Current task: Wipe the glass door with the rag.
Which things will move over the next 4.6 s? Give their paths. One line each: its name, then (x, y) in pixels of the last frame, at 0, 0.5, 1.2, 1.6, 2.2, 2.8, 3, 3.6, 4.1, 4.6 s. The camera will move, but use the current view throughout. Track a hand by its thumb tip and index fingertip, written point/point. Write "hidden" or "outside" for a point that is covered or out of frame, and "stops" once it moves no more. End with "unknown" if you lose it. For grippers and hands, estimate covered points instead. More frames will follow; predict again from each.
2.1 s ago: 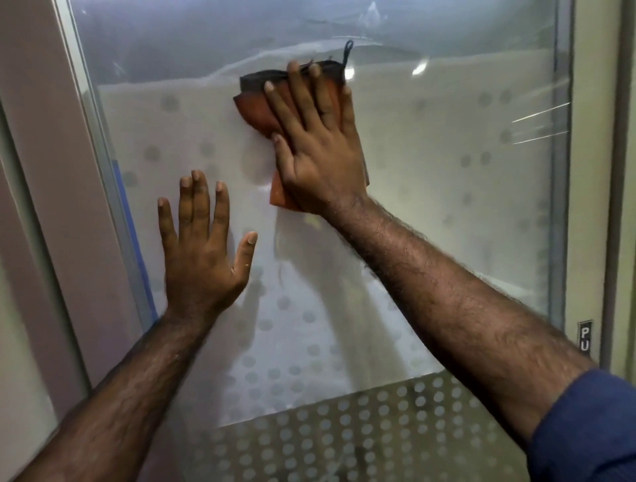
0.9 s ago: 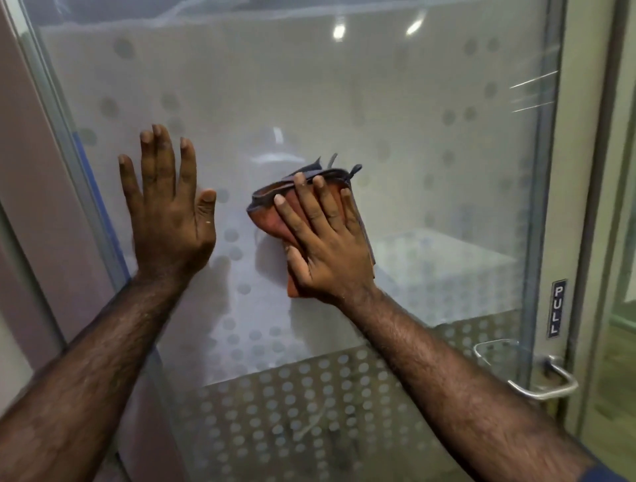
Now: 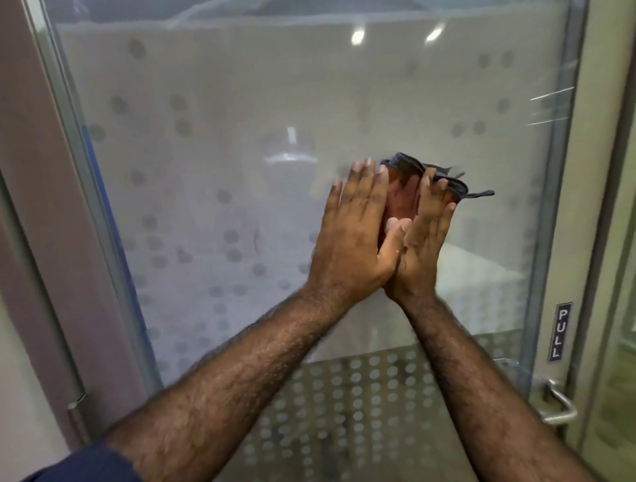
orange rag with gray edging: (405, 211) (416, 228) (396, 215) (313, 181) (193, 239) (194, 313) (221, 278) (360, 251) (367, 248) (360, 246)
left hand: (391, 218)/(372, 170) (376, 205)/(382, 165) (422, 227)/(402, 179) (340, 193)/(302, 142) (227, 244)/(168, 208) (227, 306)/(177, 308) (266, 274)/(218, 241) (380, 273)/(379, 229) (338, 252)/(352, 225) (197, 214)/(171, 174)
right hand: (398, 220)/(430, 186) (422, 243)/(442, 214) (454, 241)/(470, 214) (435, 235)/(467, 207) (334, 237)/(368, 196) (335, 237)/(370, 196) (337, 236)/(367, 195) (401, 251)/(413, 221) (347, 267)/(366, 232) (338, 244)/(372, 212)

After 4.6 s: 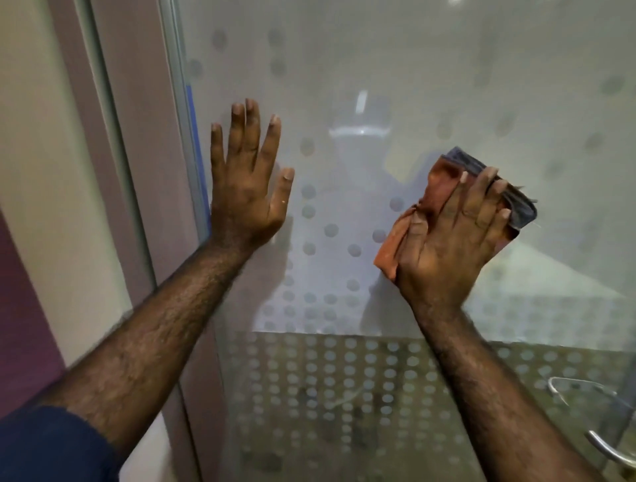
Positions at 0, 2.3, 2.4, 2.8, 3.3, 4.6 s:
orange rag with gray edging: (454, 219) hidden (470, 361) (432, 290) (336, 253) (481, 338)

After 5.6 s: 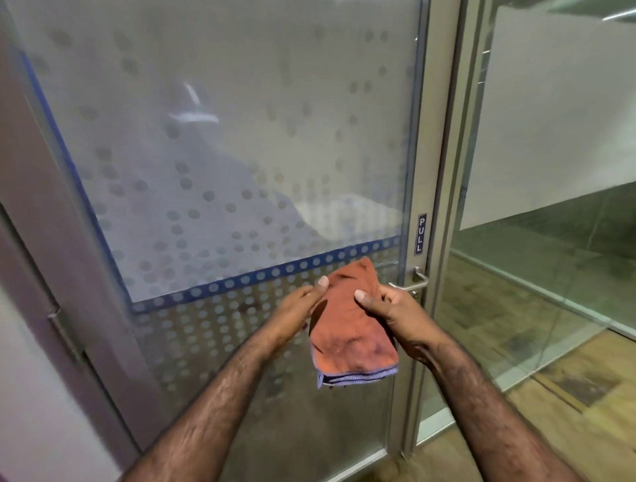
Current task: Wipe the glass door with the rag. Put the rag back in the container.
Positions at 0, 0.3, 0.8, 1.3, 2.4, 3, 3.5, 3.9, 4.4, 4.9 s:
orange rag with gray edging: (351, 323) (384, 339) (440, 374) (595, 445) outside hidden hidden hidden hidden outside
left hand: (330, 277)/(337, 297) (364, 327)/(375, 327) (438, 372)/(414, 328) (620, 453)/(627, 409) outside unknown
right hand: (355, 296)/(350, 294) (397, 311)/(387, 310) (475, 378)/(489, 352) outside unknown

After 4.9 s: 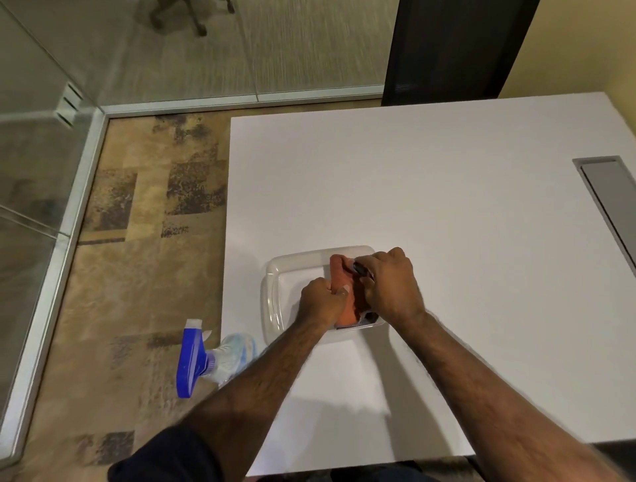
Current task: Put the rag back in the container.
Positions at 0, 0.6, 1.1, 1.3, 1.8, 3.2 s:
orange rag with gray edging: (349, 291) (350, 280) (356, 274) stops
spray bottle with blue nozzle: (214, 362) (214, 362) (214, 362) (214, 362) (227, 348) (283, 285)
left hand: (344, 285)/(331, 288) (327, 314)/(315, 300) (239, 427)/(239, 410) (193, 417)/(186, 404) (221, 372)/(200, 343) (289, 299)/(270, 271)
right hand: (368, 283)/(358, 266) (346, 322)/(342, 299) (255, 381)/(269, 349) (219, 392)/(243, 348) (203, 385)/(227, 342) (275, 311)/(283, 280)

